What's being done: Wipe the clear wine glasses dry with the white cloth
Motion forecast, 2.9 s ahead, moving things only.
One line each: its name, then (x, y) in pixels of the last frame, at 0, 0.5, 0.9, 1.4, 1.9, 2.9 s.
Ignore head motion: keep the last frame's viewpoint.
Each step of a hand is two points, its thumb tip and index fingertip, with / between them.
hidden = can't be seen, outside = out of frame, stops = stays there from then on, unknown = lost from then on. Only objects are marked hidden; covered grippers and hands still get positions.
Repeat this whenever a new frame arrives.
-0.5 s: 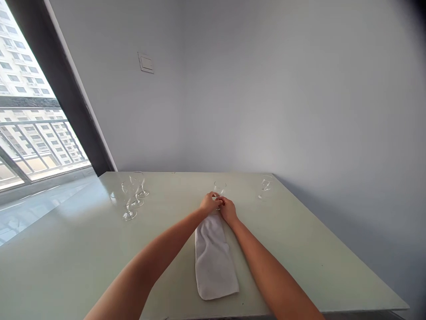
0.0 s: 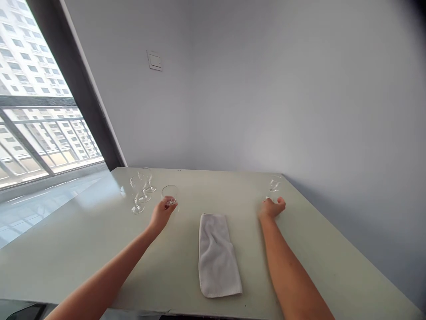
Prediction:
white cloth: (218, 256) (218, 256) (218, 256) (218, 256) (216, 261) (237, 192)
clear wine glass: (170, 197) (128, 212) (124, 212) stops
clear wine glass: (273, 188) (268, 187) (256, 194) (176, 223) (120, 233) (115, 231)
left hand: (176, 203)/(175, 204) (137, 215)/(136, 215) (123, 224)/(115, 216) (180, 236)/(181, 223) (126, 237)/(123, 232) (101, 247)/(90, 241)
right hand: (265, 193)/(271, 190) (261, 193)/(262, 192) (249, 199)/(250, 198) (179, 237)/(176, 218) (208, 243)/(206, 234) (229, 190)/(235, 186)

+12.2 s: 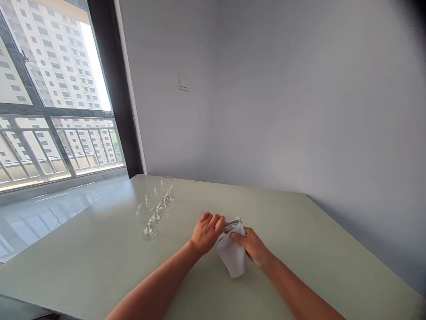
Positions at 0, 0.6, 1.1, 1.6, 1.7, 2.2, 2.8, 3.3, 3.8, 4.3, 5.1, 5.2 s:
white cloth: (232, 251) (235, 253) (238, 249) (242, 225) (254, 220) (255, 243) (230, 254) (233, 245) (230, 250) (237, 268) stops
clear wine glass: (228, 228) (230, 228) (232, 227) (232, 229) (229, 223) (240, 239) (234, 218) (226, 228) (220, 213) (236, 230) (304, 205) (304, 204)
left hand: (220, 226)/(225, 220) (226, 234)/(224, 225) (225, 232)/(226, 221) (224, 228)/(230, 243) (222, 226)/(226, 238) (237, 247)/(234, 234) (228, 226)/(231, 220) (223, 220)/(218, 219) (214, 214)/(205, 207) (235, 236)/(225, 215) (235, 252)/(237, 238) (235, 252)/(236, 239)
right hand: (232, 235)/(226, 235) (235, 236)/(231, 234) (237, 235)/(233, 233) (247, 230)/(239, 223) (256, 222)/(249, 209) (250, 219)/(239, 230) (234, 232)/(228, 234) (237, 236)/(232, 229) (230, 236)/(228, 240) (234, 229)/(233, 231) (295, 210)/(297, 211) (297, 209)/(300, 209)

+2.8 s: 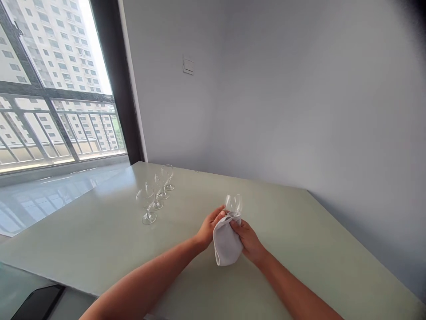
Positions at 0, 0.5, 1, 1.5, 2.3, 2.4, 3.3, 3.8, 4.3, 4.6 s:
white cloth: (226, 242) (230, 234) (226, 238) (233, 255) (233, 255) (233, 255) (224, 249) (241, 228) (250, 233) (255, 225)
clear wine glass: (145, 205) (145, 205) (145, 205) (145, 205) (145, 205) (145, 205) (145, 205) (147, 202) (192, 212) (232, 209)
clear wine glass: (233, 208) (224, 218) (216, 202) (230, 219) (304, 200) stops
left hand: (226, 215)/(229, 210) (221, 210)/(216, 208) (213, 203)/(204, 196) (232, 226)/(224, 205) (231, 240)/(234, 227) (231, 240)/(233, 228) (206, 203)/(204, 199) (156, 208)/(144, 201) (198, 214)/(191, 201) (224, 214)/(227, 200)
right hand: (231, 221)/(226, 223) (234, 226)/(230, 218) (228, 226)/(225, 228) (231, 219)/(230, 221) (294, 204)/(296, 205) (296, 204)/(299, 204) (228, 240)/(225, 241) (250, 223)/(251, 225) (255, 219)/(259, 230) (264, 218)/(257, 214)

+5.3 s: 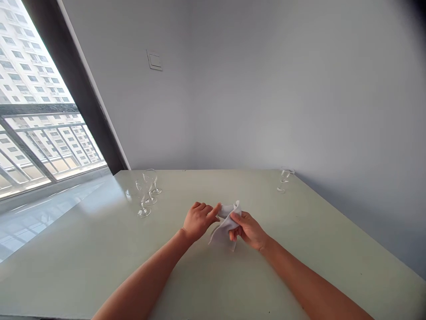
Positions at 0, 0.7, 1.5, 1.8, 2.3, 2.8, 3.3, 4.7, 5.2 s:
white cloth: (226, 225) (229, 224) (236, 208) (241, 202) (235, 213) (226, 208) (218, 242) (209, 257) (209, 257)
clear wine glass: (223, 212) (222, 217) (221, 211) (210, 197) (230, 218) (226, 203) (214, 207) (251, 192) (272, 177)
left hand: (217, 217)/(221, 206) (216, 219)/(216, 223) (216, 214)/(211, 222) (207, 205)/(204, 210) (226, 225)/(223, 220) (216, 216)/(221, 206) (220, 213)/(223, 206) (227, 228)/(225, 209) (226, 229)/(229, 218)
right hand: (233, 212)/(229, 224) (231, 228)/(225, 226) (240, 217)/(231, 216) (234, 216)/(230, 198) (238, 204)/(233, 212) (225, 217)/(218, 211) (224, 222)/(221, 226) (242, 199)/(240, 200) (266, 185)/(268, 184)

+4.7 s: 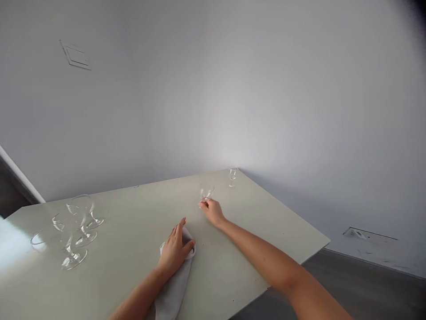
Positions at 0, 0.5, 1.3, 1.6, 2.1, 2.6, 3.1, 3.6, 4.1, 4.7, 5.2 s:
white cloth: (174, 280) (174, 280) (176, 268) (187, 242) (194, 229) (204, 222) (191, 243) (193, 239) (190, 239) (189, 240) (199, 207)
clear wine glass: (61, 240) (61, 240) (61, 240) (61, 240) (72, 230) (168, 214) (180, 230) (184, 226) (185, 227) (187, 232) (173, 215)
clear wine glass: (206, 196) (224, 178) (221, 182) stops
left hand: (190, 238)/(186, 219) (189, 240)/(191, 227) (140, 222)/(137, 214) (73, 249)/(52, 252) (98, 226)/(77, 229) (173, 219)/(161, 207) (181, 237)/(182, 218) (185, 236)/(180, 219) (185, 236)/(182, 219) (186, 238)/(177, 239) (171, 226)/(169, 231)
right hand: (201, 204)/(200, 206) (221, 186)/(223, 184) (186, 242)/(193, 240) (197, 217)/(195, 219) (206, 211)/(204, 209) (209, 202)/(204, 203) (187, 243)/(183, 245) (191, 243)/(185, 235) (191, 234)/(188, 233) (191, 245)/(184, 238) (202, 216)/(191, 208)

